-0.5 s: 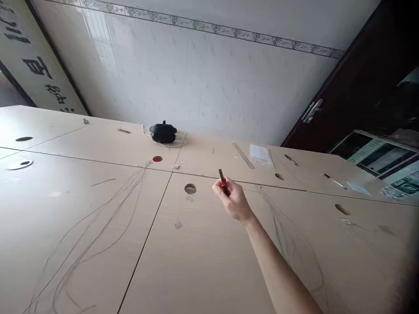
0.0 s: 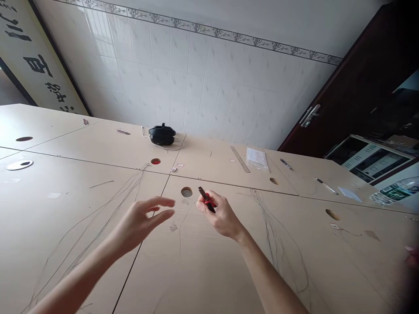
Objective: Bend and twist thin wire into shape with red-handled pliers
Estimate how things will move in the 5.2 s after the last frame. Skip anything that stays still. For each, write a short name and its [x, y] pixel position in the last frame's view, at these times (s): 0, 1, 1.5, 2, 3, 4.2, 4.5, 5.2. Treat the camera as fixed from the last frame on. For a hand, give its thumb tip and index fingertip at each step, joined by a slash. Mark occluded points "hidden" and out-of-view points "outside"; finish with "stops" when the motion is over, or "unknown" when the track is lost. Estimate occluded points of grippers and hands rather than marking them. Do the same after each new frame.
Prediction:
red-handled pliers: [207, 200] [214, 199] [222, 201] [220, 203] [222, 202] [268, 217] [269, 211] [265, 217]
thin wire strand: hidden hidden hidden hidden hidden hidden [246, 210] [217, 238]
right hand: [198, 204]/[203, 209] [207, 199]/[207, 201] [218, 201]/[217, 202] [216, 201]/[215, 202] [217, 201]/[216, 203] [265, 218]/[263, 211] [265, 213]/[263, 206] [268, 224]/[257, 208]

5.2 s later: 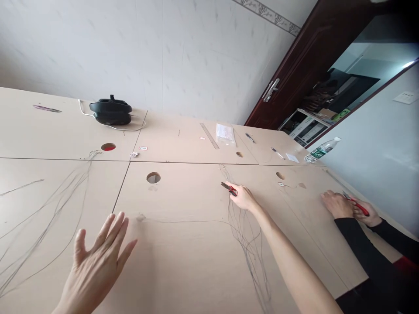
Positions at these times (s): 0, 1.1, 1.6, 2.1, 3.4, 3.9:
red-handled pliers: [231, 189] [237, 217] [236, 223] [235, 227] [233, 216] [197, 216]
thin wire strand: [187, 221] [211, 220] [180, 263] [155, 285] [130, 286] [131, 271]
left hand: [127, 247]/[126, 218] [213, 233]/[211, 213] [168, 303]/[178, 268] [154, 300]/[172, 270] [174, 192]/[173, 200] [185, 209]/[189, 214]
right hand: [233, 195]/[225, 183] [240, 223]/[226, 207] [242, 230]/[224, 214] [239, 234]/[222, 217] [220, 216]/[217, 213] [189, 204]/[191, 213]

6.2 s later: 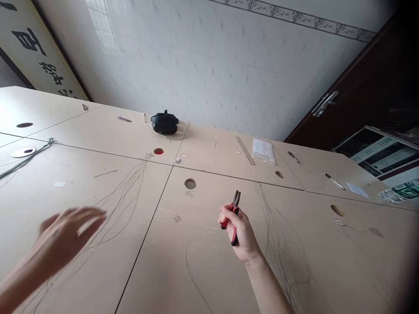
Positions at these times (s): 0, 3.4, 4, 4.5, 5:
red-handled pliers: [234, 214] [239, 195] [235, 193] [238, 193] [240, 188]
thin wire strand: [188, 262] [210, 246] [211, 249] [213, 240] [217, 219]
right hand: [224, 208]/[225, 215] [228, 191]/[229, 197] [224, 193]/[226, 198] [225, 191]/[227, 199] [229, 187]/[230, 193]

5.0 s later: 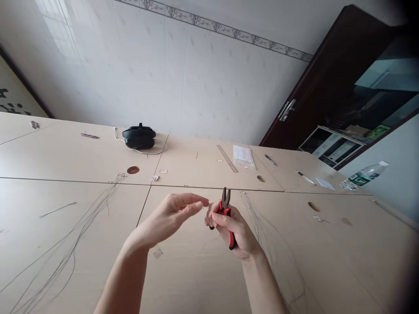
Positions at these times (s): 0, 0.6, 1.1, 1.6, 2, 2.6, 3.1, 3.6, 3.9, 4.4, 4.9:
red-handled pliers: [225, 214] [211, 204] [221, 206] [224, 208] [225, 205] [220, 207] [221, 210] [230, 208] [225, 213] [222, 215] [220, 215]
thin wire strand: [202, 262] [194, 246] [194, 246] [201, 245] [204, 244] [202, 247] [203, 248] [202, 245] [197, 248] stops
left hand: [205, 202]/[210, 204] [189, 191]/[188, 200] [196, 195]/[195, 202] [204, 198]/[204, 206] [203, 197]/[204, 198] [206, 202]/[209, 187] [201, 196]/[204, 204] [204, 202]/[204, 217] [206, 204]/[203, 221] stops
right hand: [213, 215]/[215, 222] [197, 205]/[199, 210] [207, 198]/[203, 205] [209, 200]/[209, 210] [209, 200]/[211, 210] [206, 205]/[207, 213] [207, 208]/[209, 217] [215, 204]/[213, 209] [212, 209]/[207, 210] [211, 210]/[207, 216] [208, 212]/[207, 219]

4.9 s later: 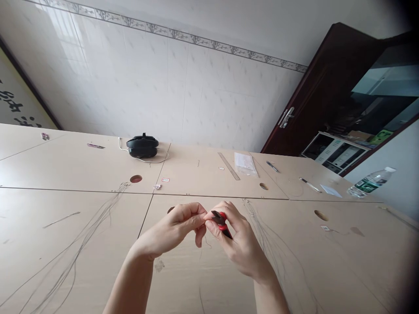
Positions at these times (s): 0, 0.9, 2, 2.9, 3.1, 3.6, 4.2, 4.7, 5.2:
red-handled pliers: [222, 224] [232, 220] [232, 219] [231, 217] [230, 218] [233, 219] stops
left hand: [210, 215]/[205, 230] [210, 210]/[209, 222] [213, 214]/[211, 225] [210, 209]/[208, 222] [209, 207]/[207, 219] [210, 209]/[209, 220] [216, 216]/[216, 220] [211, 212]/[212, 221] [213, 215]/[213, 217]
right hand: [210, 221]/[209, 228] [220, 216]/[221, 224] [219, 215]/[221, 223] [220, 213]/[224, 223] [218, 214]/[224, 224] [219, 215]/[224, 225] [219, 214]/[225, 226] [220, 215]/[221, 225] [221, 213]/[226, 226]

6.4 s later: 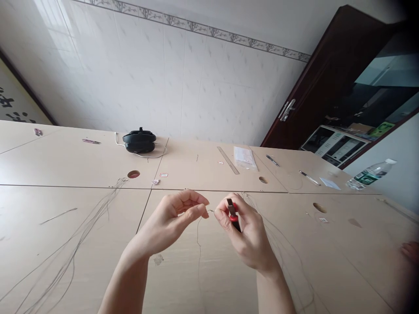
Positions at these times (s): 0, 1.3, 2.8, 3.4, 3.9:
left hand: [206, 206]/[209, 210] [207, 211]/[207, 219] [209, 214]/[210, 214] [210, 209]/[209, 214] [206, 208]/[207, 218]

